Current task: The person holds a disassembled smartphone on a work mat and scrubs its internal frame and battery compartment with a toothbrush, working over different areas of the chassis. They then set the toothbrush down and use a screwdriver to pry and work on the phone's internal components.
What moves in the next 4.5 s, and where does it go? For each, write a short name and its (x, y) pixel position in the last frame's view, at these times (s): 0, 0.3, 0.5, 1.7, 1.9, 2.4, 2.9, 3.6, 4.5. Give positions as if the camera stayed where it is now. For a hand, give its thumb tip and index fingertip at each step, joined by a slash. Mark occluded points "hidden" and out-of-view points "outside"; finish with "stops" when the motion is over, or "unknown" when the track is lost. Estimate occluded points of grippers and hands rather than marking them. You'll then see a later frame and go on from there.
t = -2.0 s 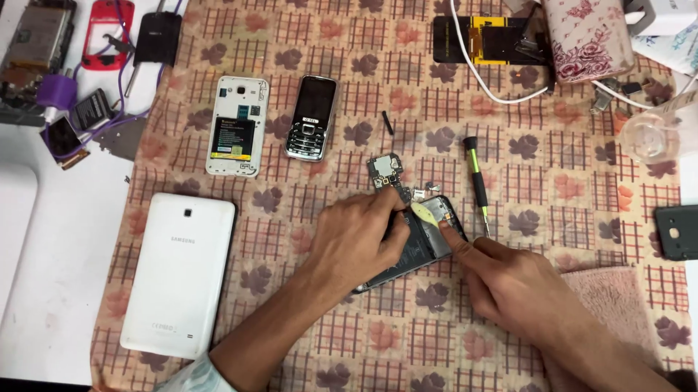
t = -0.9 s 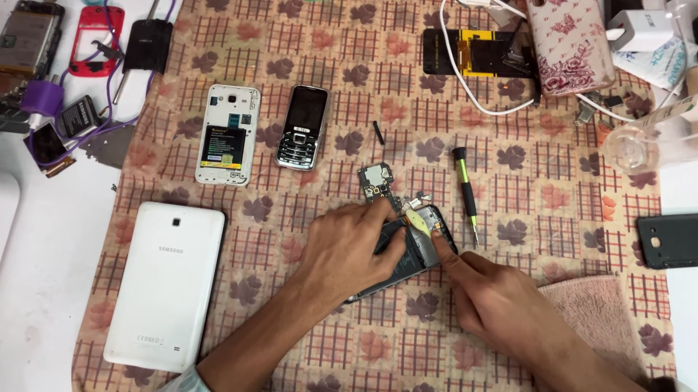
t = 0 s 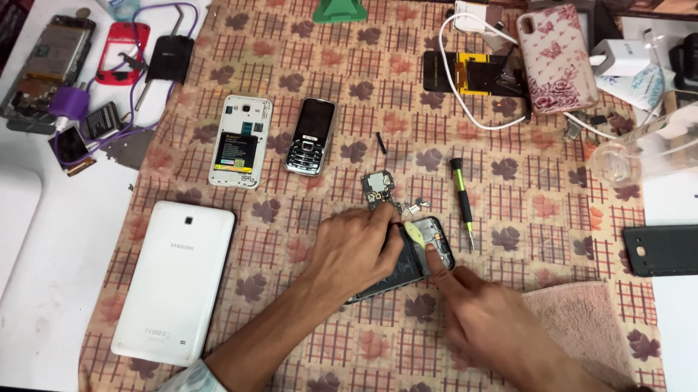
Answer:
yellow toothbrush: (420, 238) (443, 237) (448, 254) (421, 246) (429, 263) (425, 245) (421, 234) stops
left hand: (390, 226)/(383, 222) (394, 230)/(385, 221) (399, 235)/(389, 224) (391, 233)/(390, 232) (391, 233)/(387, 234) (389, 231)/(386, 231) (384, 231)/(391, 216) (386, 228)/(391, 218) (385, 227)/(391, 207)
right hand: (460, 306)/(432, 245) (484, 310)/(457, 250) (473, 330)/(463, 267) (464, 321)/(434, 258) (453, 338)/(441, 272) (465, 308)/(435, 255) (465, 292)/(435, 241) (470, 301)/(436, 246) (471, 306)/(433, 246)

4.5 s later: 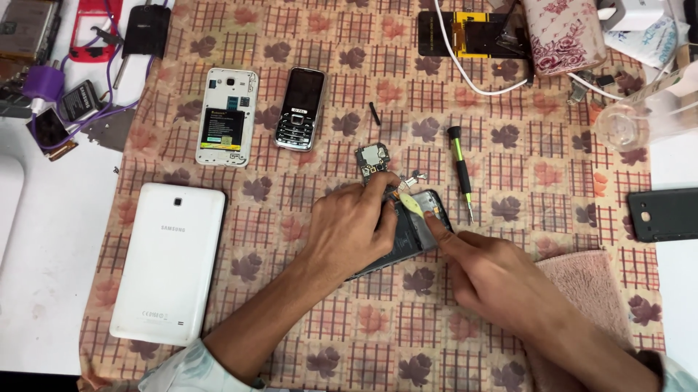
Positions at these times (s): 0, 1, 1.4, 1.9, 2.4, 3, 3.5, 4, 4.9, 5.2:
yellow toothbrush: (417, 209) (422, 222) (427, 221) (434, 219) (443, 212) (438, 202) (419, 221) (420, 222) (425, 226) (443, 212)
left hand: (381, 201)/(387, 180) (378, 203)/(384, 180) (379, 201)/(384, 179) (382, 197)/(387, 175) (384, 196)/(390, 174) (382, 201)/(387, 180) (379, 204)/(385, 182) (380, 203)/(386, 181) (381, 203)/(393, 191) (381, 206)/(393, 195)
right hand: (471, 277)/(431, 219) (462, 285)/(434, 227) (462, 300)/(444, 227) (463, 301)/(447, 222) (473, 287)/(452, 222) (467, 274)/(448, 212) (459, 291)/(433, 228) (466, 292)/(435, 226) (464, 301)/(443, 231) (476, 290)/(458, 223)

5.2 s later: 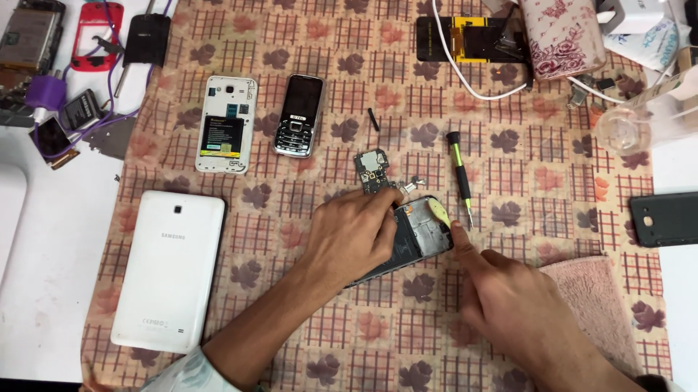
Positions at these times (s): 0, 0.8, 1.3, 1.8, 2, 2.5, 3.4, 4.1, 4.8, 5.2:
yellow toothbrush: (444, 216) (425, 213) (421, 215) (421, 223) (418, 212) (425, 208) (441, 198) (457, 219) (460, 240) (458, 236)
left hand: (380, 210)/(392, 200) (387, 213)/(383, 204) (376, 220)/(388, 202) (380, 219)/(389, 203) (382, 220)/(387, 202) (388, 214)/(389, 194) (394, 214)/(395, 197) (411, 220)/(393, 205) (400, 217)/(389, 205) (401, 217)/(388, 209)
right hand: (477, 295)/(459, 227) (460, 275)/(435, 218) (455, 279)/(432, 222) (460, 285)/(432, 223) (462, 282)/(431, 217) (467, 278)/(441, 215) (473, 275)/(454, 207) (474, 305)/(472, 234) (457, 320)/(476, 248) (458, 317)/(469, 233)

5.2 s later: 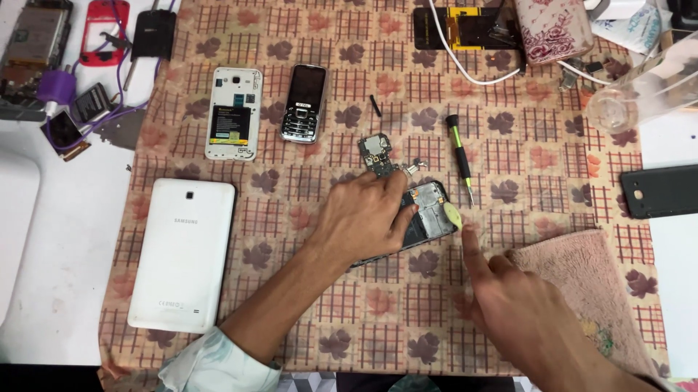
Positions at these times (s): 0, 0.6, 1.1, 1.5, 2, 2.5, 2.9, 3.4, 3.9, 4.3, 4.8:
yellow toothbrush: (457, 220) (438, 238) (429, 207) (443, 234) (445, 238) (438, 234) (455, 240) (436, 245) (442, 240) (425, 210) (425, 204)
right hand: (460, 298)/(468, 217) (465, 312)/(446, 233) (457, 268)/(443, 219) (473, 303)/(457, 245) (468, 307)/(455, 239) (464, 304)/(447, 242) (506, 278)/(464, 236) (448, 328)/(449, 255) (466, 318)/(453, 245) (453, 281)/(436, 216) (466, 267)/(437, 202)

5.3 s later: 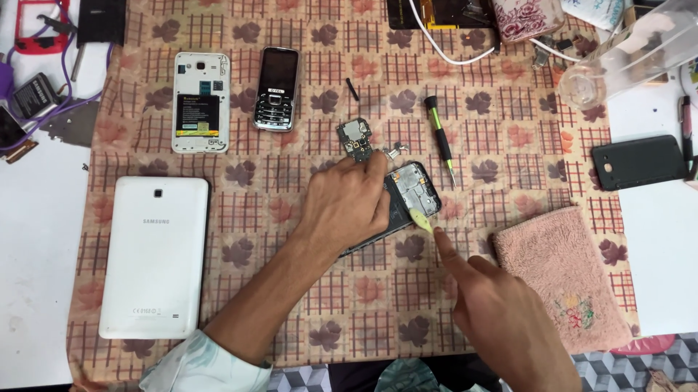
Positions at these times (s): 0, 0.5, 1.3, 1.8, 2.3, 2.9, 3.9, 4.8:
yellow toothbrush: (426, 225) (416, 207) (436, 223) (437, 205) (500, 125) (491, 134) (482, 156) (506, 152)
black and green screwdriver: (441, 140) (441, 140) (441, 140) (441, 140) (441, 140) (446, 139) (457, 160) (471, 165)
left hand: (371, 188)/(369, 170) (370, 190)/(371, 171) (368, 189)/(368, 174) (366, 189)/(369, 179) (373, 193)/(371, 178) (406, 229)/(366, 187) (409, 250)/(370, 188) (413, 248)/(372, 188)
right hand: (457, 287)/(442, 231) (444, 283)/(432, 212) (446, 285)/(449, 225) (449, 271)/(451, 204) (455, 159)/(475, 180) (458, 161)/(456, 170) (450, 182)/(449, 182) (443, 190)/(451, 180)

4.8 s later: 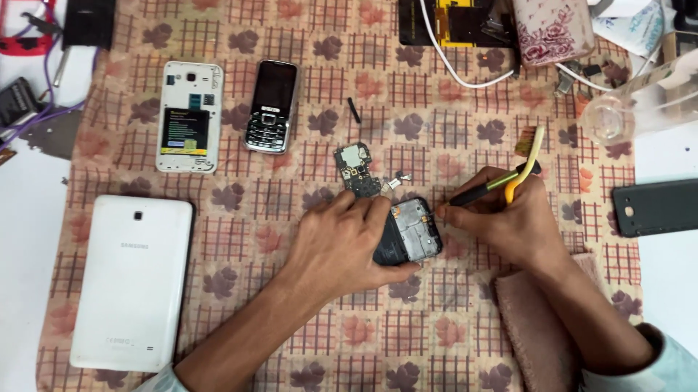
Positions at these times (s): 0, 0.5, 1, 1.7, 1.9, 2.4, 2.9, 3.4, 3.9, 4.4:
yellow toothbrush: (519, 179) (517, 173) (479, 203) (473, 187) (476, 173) (468, 164) (486, 158) (492, 154) (462, 180) (469, 176)
black and green screwdriver: (480, 192) (483, 191) (464, 205) (464, 194) (466, 187) (458, 180) (470, 173) (471, 171) (452, 198) (456, 199)
disassembled black smartphone: (386, 238) (385, 237) (364, 240) (364, 240) (364, 240) (362, 234) (353, 232) (353, 233) stops
left hand: (411, 272)/(372, 205) (406, 276)/(371, 210) outside/(435, 323) outside outside (364, 224)/(398, 203) (360, 219)/(396, 219) (390, 221)/(392, 217) (393, 248)/(397, 234) (397, 247)/(397, 233)
right hand: (448, 213)/(457, 203) (450, 213)/(454, 198) (431, 223)/(429, 210) (433, 213)/(427, 207) (431, 211)/(427, 201) (427, 204)/(424, 196) (432, 195)/(429, 188) (437, 191)/(433, 186) (427, 229)/(423, 220) (428, 229)/(423, 217)

